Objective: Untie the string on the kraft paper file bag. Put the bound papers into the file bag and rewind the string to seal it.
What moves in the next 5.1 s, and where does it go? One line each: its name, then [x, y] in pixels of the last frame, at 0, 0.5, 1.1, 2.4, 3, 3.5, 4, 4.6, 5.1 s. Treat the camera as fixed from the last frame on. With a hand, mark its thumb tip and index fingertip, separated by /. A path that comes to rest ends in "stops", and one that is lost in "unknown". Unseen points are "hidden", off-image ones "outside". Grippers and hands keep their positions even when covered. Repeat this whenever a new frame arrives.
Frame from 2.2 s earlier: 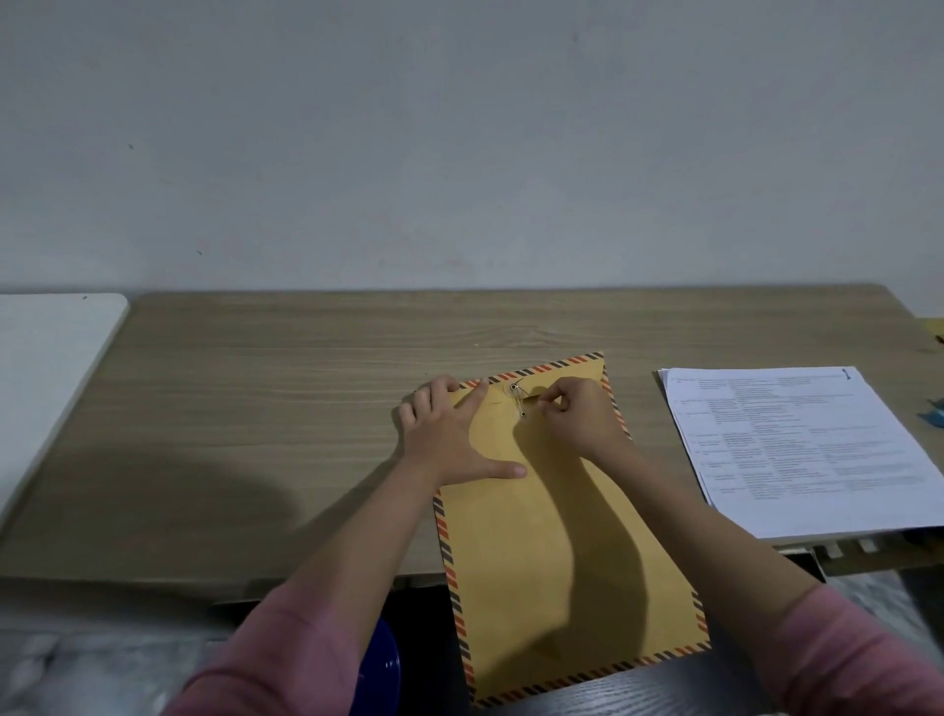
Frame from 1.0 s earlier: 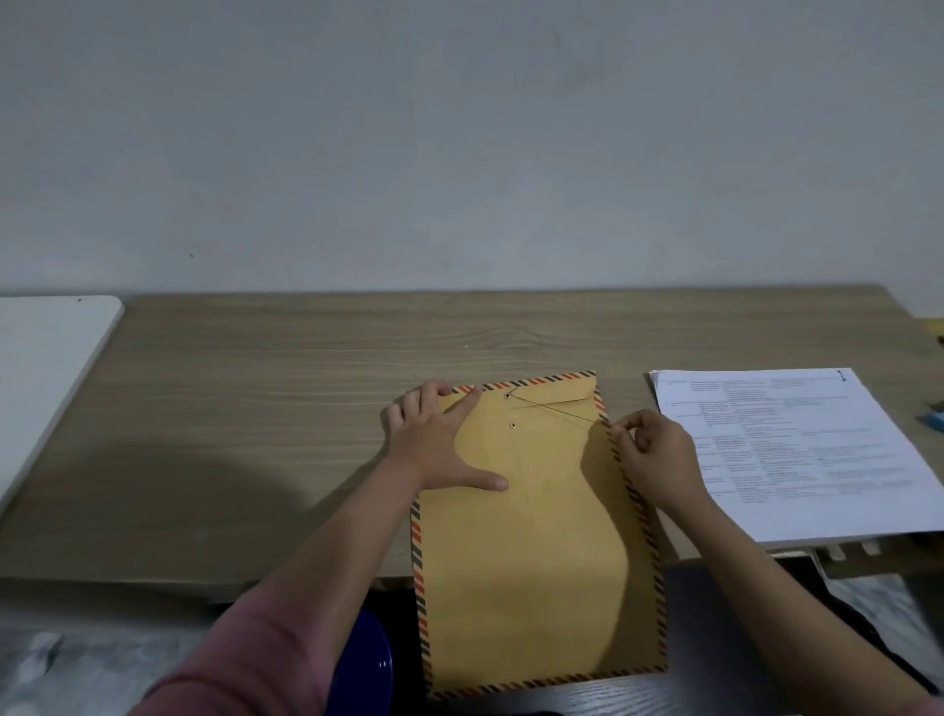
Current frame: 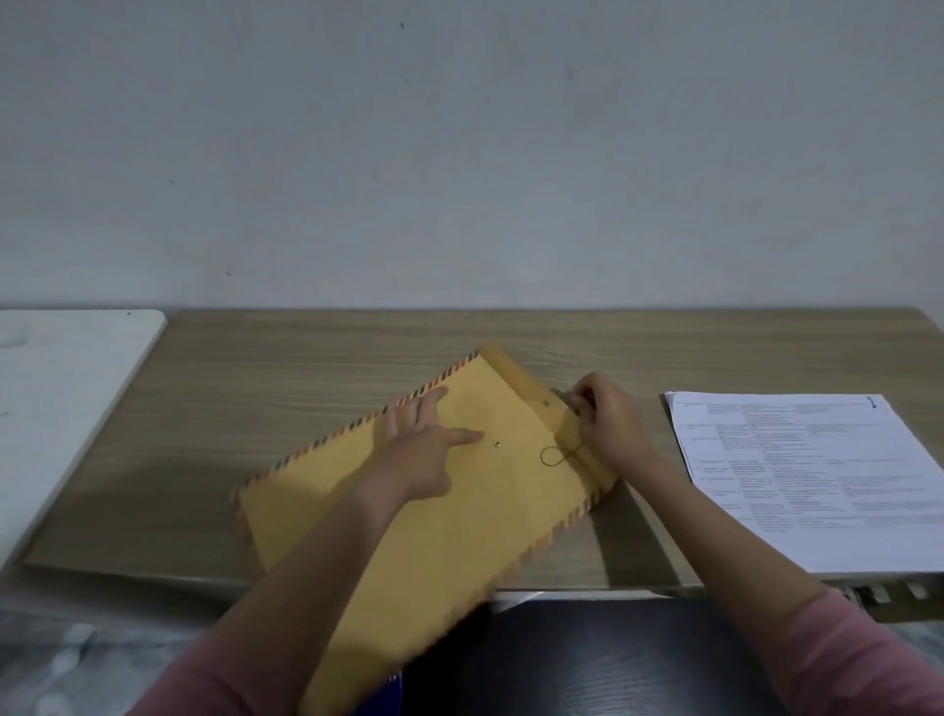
kraft paper file bag with striped border: [425, 505] [417, 445] [413, 438] [469, 462] [470, 455] [477, 456] [470, 453] [489, 454] [485, 467]
bound stack of white printed papers: [814, 475] [814, 475] [814, 475] [814, 475] [814, 475] [814, 475] [808, 482] [751, 437] [728, 433]
left hand: [435, 466]/[483, 426] [504, 463]/[486, 417] [570, 480]/[539, 436] [565, 459]/[583, 434] [608, 475]/[565, 415] [627, 470]/[574, 420] [585, 461]/[567, 410] [585, 485]/[582, 462] [588, 506]/[587, 441]
right hand: [578, 396]/[576, 399] [580, 459]/[569, 441] [629, 458]/[610, 432] [651, 495]/[612, 474] [739, 460]/[715, 435] [867, 470]/[906, 453] [932, 451]/[919, 421] [864, 405]/[844, 376] [834, 391]/[826, 358]

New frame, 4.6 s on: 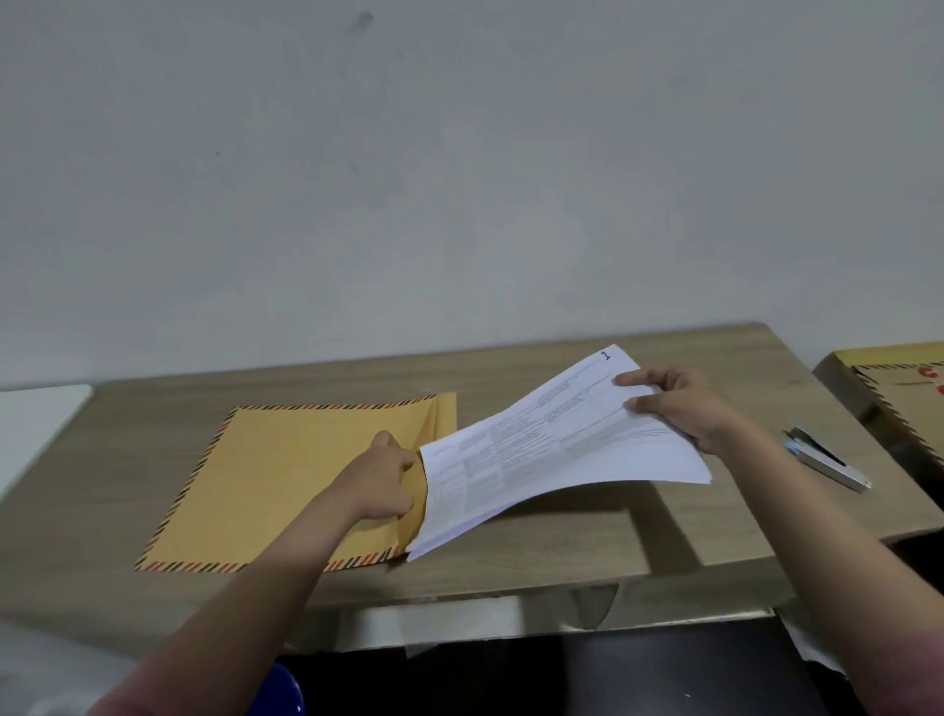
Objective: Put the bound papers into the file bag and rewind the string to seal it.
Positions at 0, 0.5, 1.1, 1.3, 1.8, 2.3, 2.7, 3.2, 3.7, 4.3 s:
kraft paper file bag with striped border: [305, 478] [300, 491] [361, 505] [373, 505] [366, 506] [347, 500] [357, 508] [343, 526] [348, 540] [361, 571]
bound stack of white printed papers: [553, 447] [519, 445] [492, 477] [489, 497] [473, 486] [457, 479] hidden hidden hidden hidden
left hand: [399, 502]/[407, 482] [397, 521]/[414, 464] [473, 512]/[472, 451] [485, 519]/[489, 459] [474, 519]/[478, 455] [462, 508]/[457, 453] [455, 505]/[452, 456] [450, 530]/[433, 476] [453, 522]/[425, 476] [471, 542]/[446, 446]
right hand: [628, 409]/[617, 385] [590, 398]/[580, 370] [513, 465]/[494, 433] [498, 484]/[475, 454] [485, 487]/[484, 471] [505, 521]/[516, 532] [499, 514]/[501, 461] [471, 498]/[470, 451] [500, 493]/[489, 458] [489, 487]/[488, 459]

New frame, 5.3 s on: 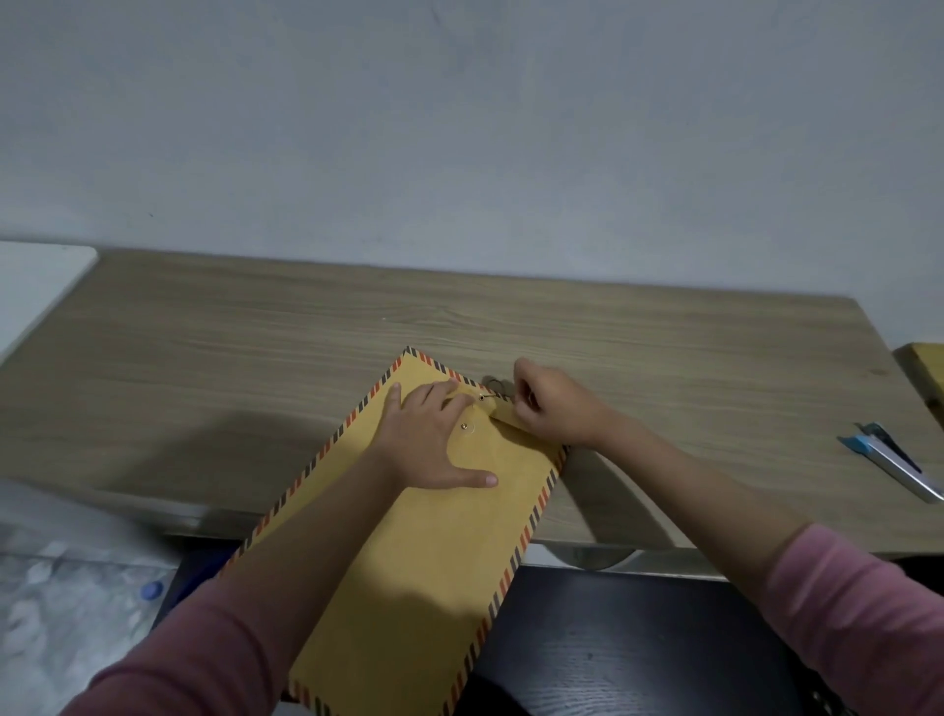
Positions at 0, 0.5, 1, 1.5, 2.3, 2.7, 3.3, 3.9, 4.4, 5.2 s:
kraft paper file bag with striped border: [406, 531] [454, 507] [485, 524] [472, 528] [436, 526] [438, 529] [441, 528] stops
left hand: [497, 477]/[472, 391] [495, 439]/[460, 359] [473, 441]/[467, 369] [443, 428]/[442, 383] [433, 440]/[438, 398] [435, 438]/[447, 393] [435, 440]/[443, 405] [440, 436]/[462, 396] stops
right hand: [513, 400]/[518, 398] [526, 399]/[524, 396] [503, 444]/[499, 437] [454, 428]/[453, 430] [454, 398]/[467, 387] [476, 399]/[492, 391] [450, 382]/[469, 374] [468, 391]/[495, 381] [494, 393]/[510, 398] [460, 457]/[464, 464]

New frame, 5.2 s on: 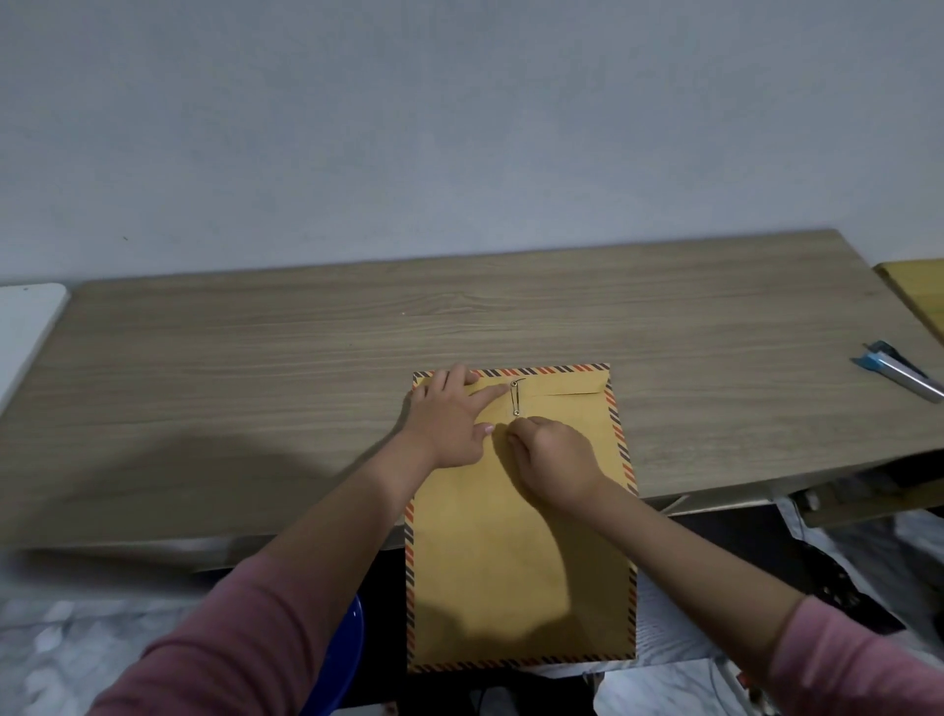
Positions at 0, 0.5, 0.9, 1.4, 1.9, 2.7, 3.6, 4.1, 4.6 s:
kraft paper file bag with striped border: [518, 509] [506, 510] [506, 512] [511, 513] [513, 511] [523, 508] [461, 405] [369, 283] [268, 262]
left hand: [491, 420]/[507, 375] [488, 433]/[483, 390] [489, 430]/[503, 386] [494, 427]/[506, 384] [495, 427]/[507, 383] [505, 413]/[506, 387] [451, 188]/[456, 176] outside outside
right hand: [518, 438]/[521, 444] [498, 400]/[505, 390] [500, 386]/[515, 380] [516, 373]/[524, 375] [541, 403]/[541, 406] [550, 411]/[548, 389] [513, 207]/[505, 159] outside [404, 86]/outside

